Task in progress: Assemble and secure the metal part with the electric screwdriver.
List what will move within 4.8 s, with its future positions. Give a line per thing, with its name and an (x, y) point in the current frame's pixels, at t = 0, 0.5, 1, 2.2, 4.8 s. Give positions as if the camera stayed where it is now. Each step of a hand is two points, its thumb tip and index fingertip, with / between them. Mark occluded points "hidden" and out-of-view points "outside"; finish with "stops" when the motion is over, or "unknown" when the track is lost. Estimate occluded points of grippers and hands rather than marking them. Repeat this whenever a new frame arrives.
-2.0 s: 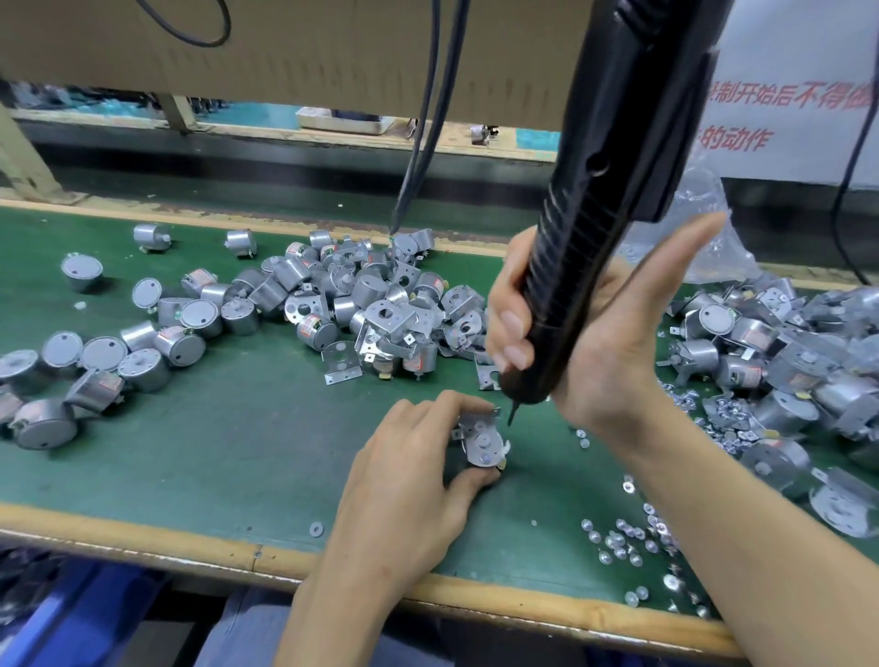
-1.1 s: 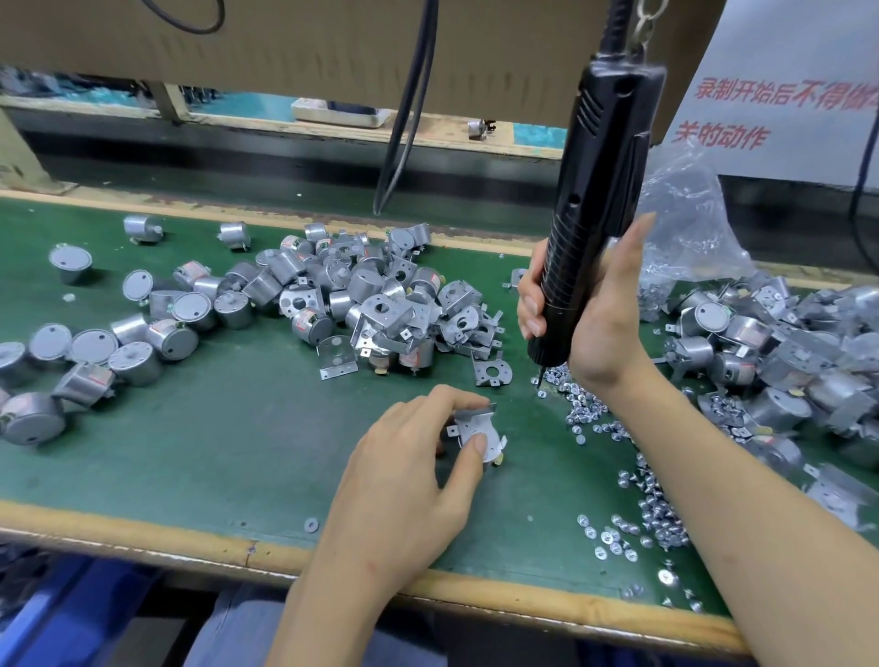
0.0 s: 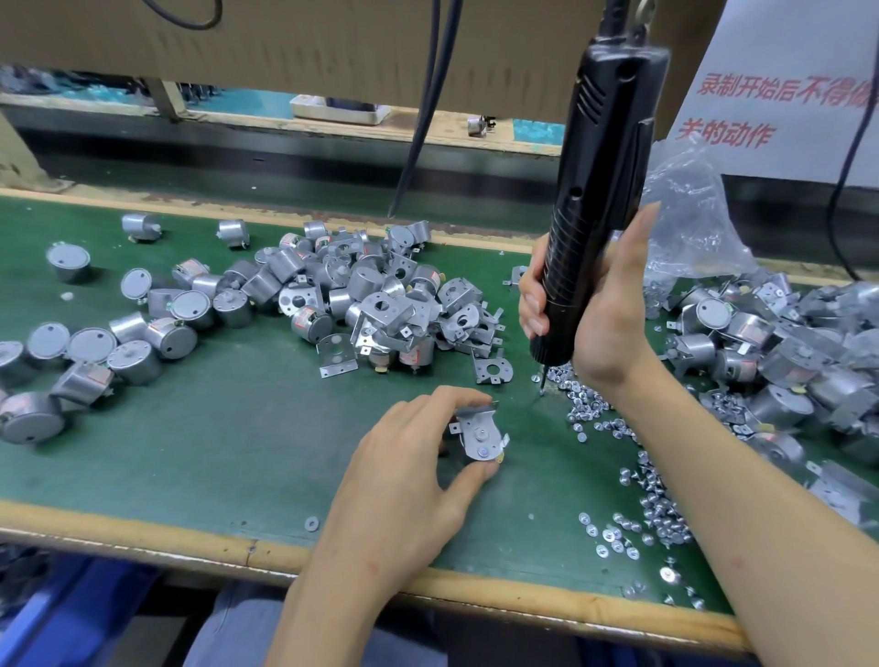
black electric screwdriver: (595, 201) (590, 203) (583, 206) (550, 188) (594, 183)
small silver motor with bracket: (479, 435) (479, 435) (477, 435) (479, 436) (839, 334)
left hand: (495, 469)/(495, 409) (494, 467)/(494, 408) (493, 467)/(487, 408) (495, 466)/(484, 407) outside
right hand: (641, 198)/(527, 272) (634, 201)/(525, 277) (630, 199)/(526, 274) (596, 213)/(466, 284) (640, 170)/(553, 259)

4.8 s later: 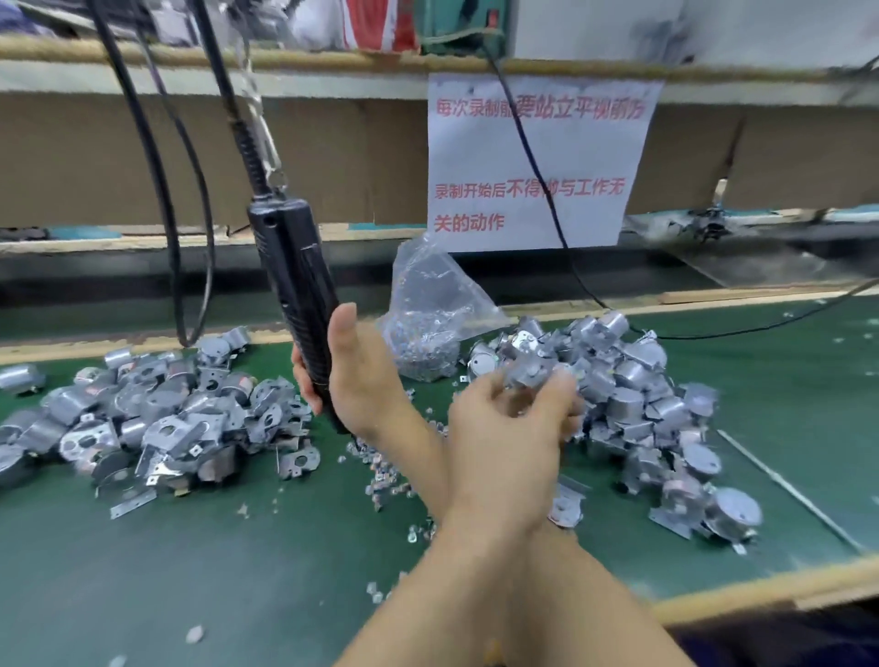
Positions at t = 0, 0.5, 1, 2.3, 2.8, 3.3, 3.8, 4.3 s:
black electric screwdriver: (302, 303) (288, 307) (272, 316) (303, 331) (308, 328) (301, 319) stops
small silver motor with bracket: (530, 374) (586, 329) (586, 329) (586, 329) (586, 329) hidden hidden hidden
small round silver motor: hidden hidden hidden (245, 505) (272, 509) (275, 512) (276, 511) (284, 511)
left hand: (575, 373)/(566, 389) (632, 419)/(643, 405) (199, 444)/(213, 453) (260, 508)/(246, 480) (285, 524)/(271, 479) (285, 528)/(275, 490) (284, 530)/(273, 491) (320, 508)/(293, 458)
right hand: (321, 293)/(299, 363) (317, 308)/(284, 377) (264, 317)/(265, 360) (316, 323)/(286, 377) (325, 324)/(289, 378) (321, 320)/(284, 377) (314, 324)/(284, 379) (313, 326)/(279, 378)

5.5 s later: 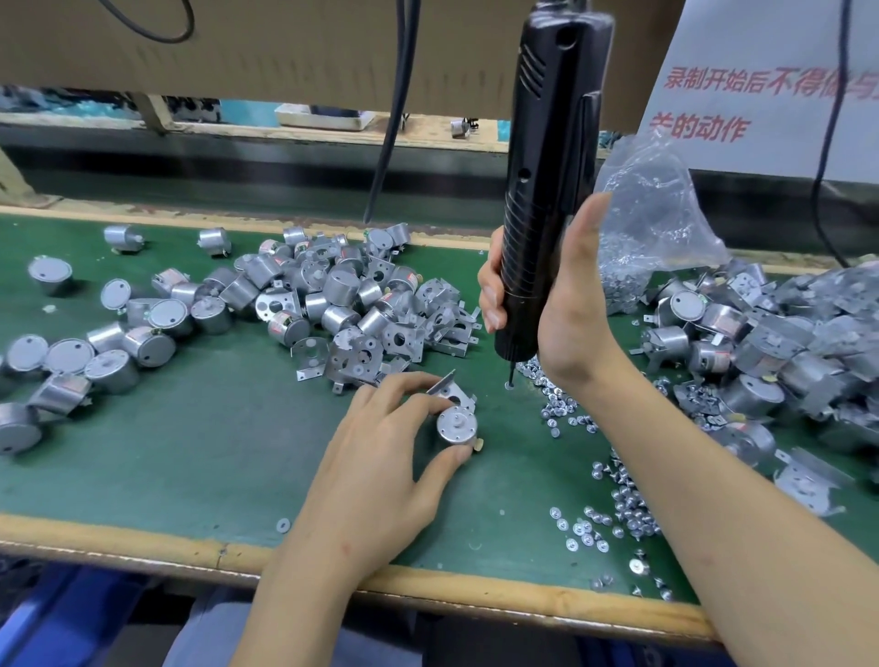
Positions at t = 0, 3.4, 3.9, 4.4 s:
metal mounting bracket: (455, 395) (458, 439) (459, 438) (458, 431)
left hand: (470, 444)/(458, 409) (473, 456)/(458, 426) (473, 458)/(454, 424) (467, 464)/(469, 395)

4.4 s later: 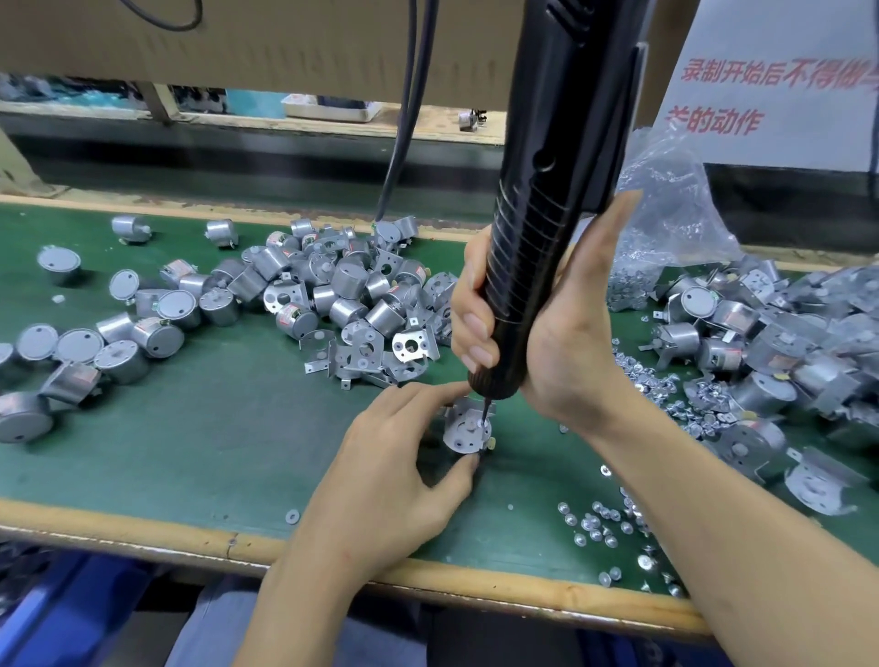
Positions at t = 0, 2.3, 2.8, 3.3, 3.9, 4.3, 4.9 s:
black electric screwdriver: (552, 179) hidden hidden (544, 182) (577, 180) stops
left hand: (475, 459)/(479, 390) (495, 456)/(462, 426) (488, 456)/(463, 422) (492, 452)/(466, 410) (479, 427)/(472, 415) (475, 426)/(473, 416) (503, 461)/(478, 415)

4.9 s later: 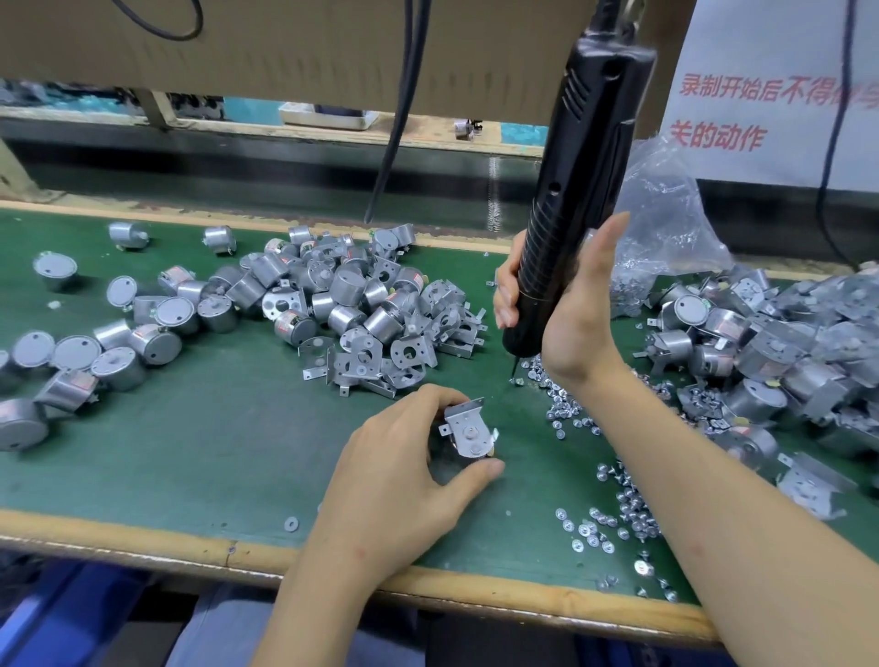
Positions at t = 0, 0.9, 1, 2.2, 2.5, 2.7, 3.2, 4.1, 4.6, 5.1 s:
black electric screwdriver: (574, 193) (550, 204) (557, 191) (539, 186) (524, 187) (509, 197) (513, 205) (599, 155) (582, 171) (564, 187)
small round silver motor: (471, 436) (471, 436) (471, 437) (472, 439) (471, 438) (473, 439) (475, 438) (682, 383) hidden hidden
metal mounting bracket: (468, 426) (468, 427) (469, 428) (469, 431) (468, 430) (470, 430) (472, 431) (688, 372) hidden hidden
left hand: (502, 468)/(477, 422) (488, 465)/(474, 416) (488, 467)/(476, 414) (493, 463)/(467, 418) (490, 463)/(468, 417) (490, 464)/(467, 419) (493, 465)/(471, 421) (751, 410)/(667, 370) unknown
right hand: (610, 205)/(506, 269) (588, 207)/(492, 283) (603, 200)/(493, 275) (582, 222)/(456, 297) (568, 216)/(451, 293) (552, 209)/(448, 305) (552, 210)/(451, 309) (707, 151)/(533, 256) unknown

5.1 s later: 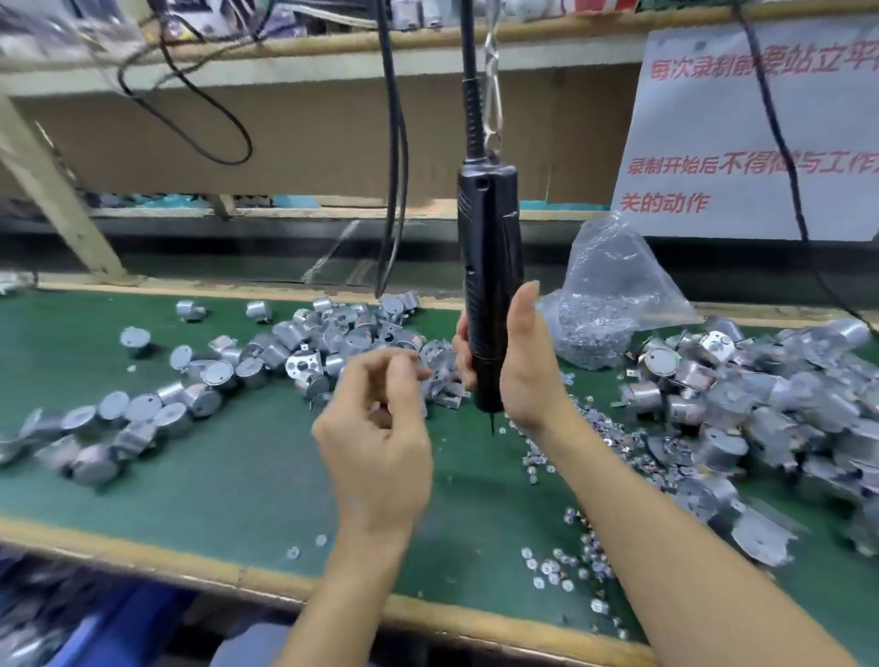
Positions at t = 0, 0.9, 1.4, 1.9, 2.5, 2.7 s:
black electric screwdriver: (490, 278) (512, 273) (509, 283) (499, 293) stops
small round silver motor: hidden hidden hidden (439, 424) (444, 465) (444, 465)
left hand: (401, 360)/(423, 363) (392, 378)/(386, 370) (378, 363)/(374, 378) (436, 428)/(440, 411) (464, 480)/(451, 434) (462, 480)/(452, 435)
right hand: (520, 277)/(454, 333) (540, 260)/(485, 322) (534, 281)/(477, 334) (523, 288)/(471, 342) stops

